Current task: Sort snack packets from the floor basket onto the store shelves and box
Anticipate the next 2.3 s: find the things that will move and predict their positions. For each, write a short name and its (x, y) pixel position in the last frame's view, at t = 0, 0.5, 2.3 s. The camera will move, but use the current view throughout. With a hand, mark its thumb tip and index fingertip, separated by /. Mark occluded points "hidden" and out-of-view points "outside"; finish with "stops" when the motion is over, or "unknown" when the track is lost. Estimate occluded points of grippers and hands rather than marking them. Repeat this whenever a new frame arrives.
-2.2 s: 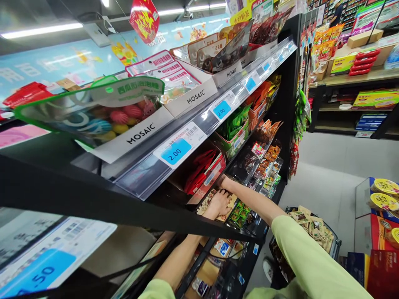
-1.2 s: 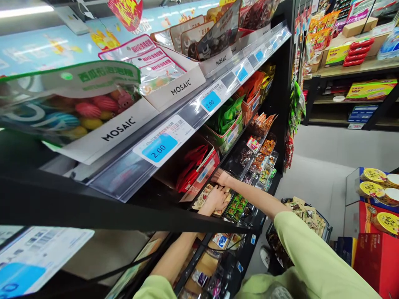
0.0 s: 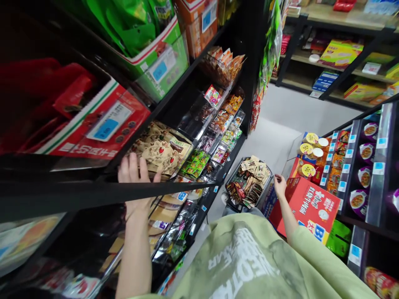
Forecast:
bunch of beige snack packets: (256, 169) (256, 169) (252, 161)
left hand: (161, 171)/(144, 156) (160, 200)/(145, 191) (249, 221)/(254, 222)
right hand: (275, 177)/(275, 175) (274, 178)/(274, 177) (258, 175)/(260, 175)

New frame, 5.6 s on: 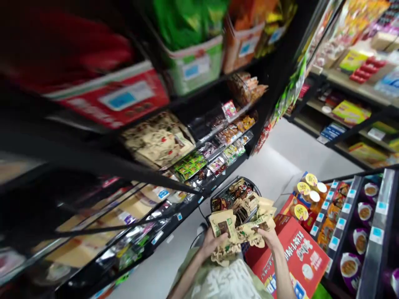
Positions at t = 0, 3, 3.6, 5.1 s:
bunch of beige snack packets: (242, 228) hidden (294, 277) (286, 280)
left hand: (228, 234)/(226, 224) (209, 286)/(211, 281) (195, 288)/(199, 280) (196, 284)/(199, 274)

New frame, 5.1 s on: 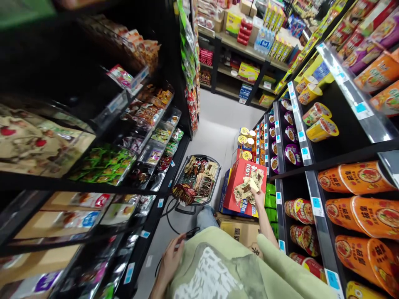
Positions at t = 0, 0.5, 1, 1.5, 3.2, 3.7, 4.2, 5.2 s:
bunch of beige snack packets: (247, 189) (209, 204) (196, 213) (197, 222) (150, 284) (169, 258) (181, 242) (139, 283)
single beige snack packet: hidden hidden hidden hidden hidden (258, 188) (251, 181) (199, 196)
left hand: (185, 240)/(186, 236) (206, 208)/(206, 200) (199, 216)/(196, 210) (203, 222)/(202, 217) (147, 295)/(141, 265) (170, 255)/(144, 245) (182, 237)/(158, 234) (143, 280)/(124, 272)
right hand: (250, 189)/(251, 186) (203, 233)/(205, 221) unknown

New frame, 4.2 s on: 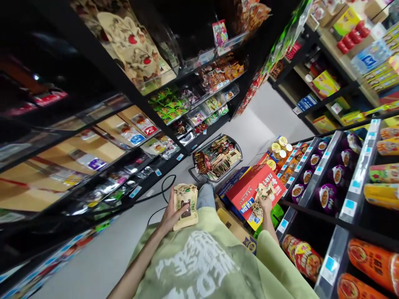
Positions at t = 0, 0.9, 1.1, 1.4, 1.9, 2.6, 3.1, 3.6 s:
bunch of beige snack packets: (185, 205) (146, 216) (130, 223) (115, 231) (119, 246) (152, 218) (191, 192) (213, 180)
single beige snack packet: (264, 193) (226, 181) (183, 192) (110, 264) (120, 254) hidden hidden hidden
left hand: (189, 202)/(172, 185) (149, 215)/(141, 199) (135, 224)/(119, 203) (118, 236)/(111, 212) (124, 240)/(129, 214) (155, 212)/(152, 194) (194, 187)/(185, 174) (217, 176)/(199, 161)
right hand: (259, 195)/(263, 196) (243, 192)/(243, 184) (198, 205)/(202, 196) (105, 245)/(131, 235) (106, 224)/(117, 218) unknown

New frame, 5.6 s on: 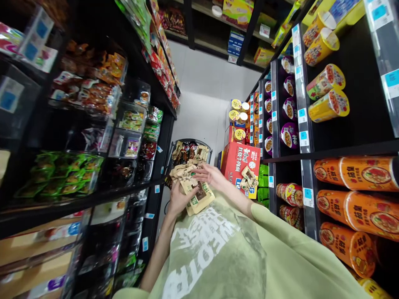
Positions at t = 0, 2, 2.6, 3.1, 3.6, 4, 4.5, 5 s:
bunch of beige snack packets: (193, 187) (160, 208) (156, 224) (174, 203) (187, 192) (144, 172) (127, 143) hidden
right hand: (204, 160)/(204, 165) (166, 201)/(154, 213) (155, 227)/(136, 240) unknown

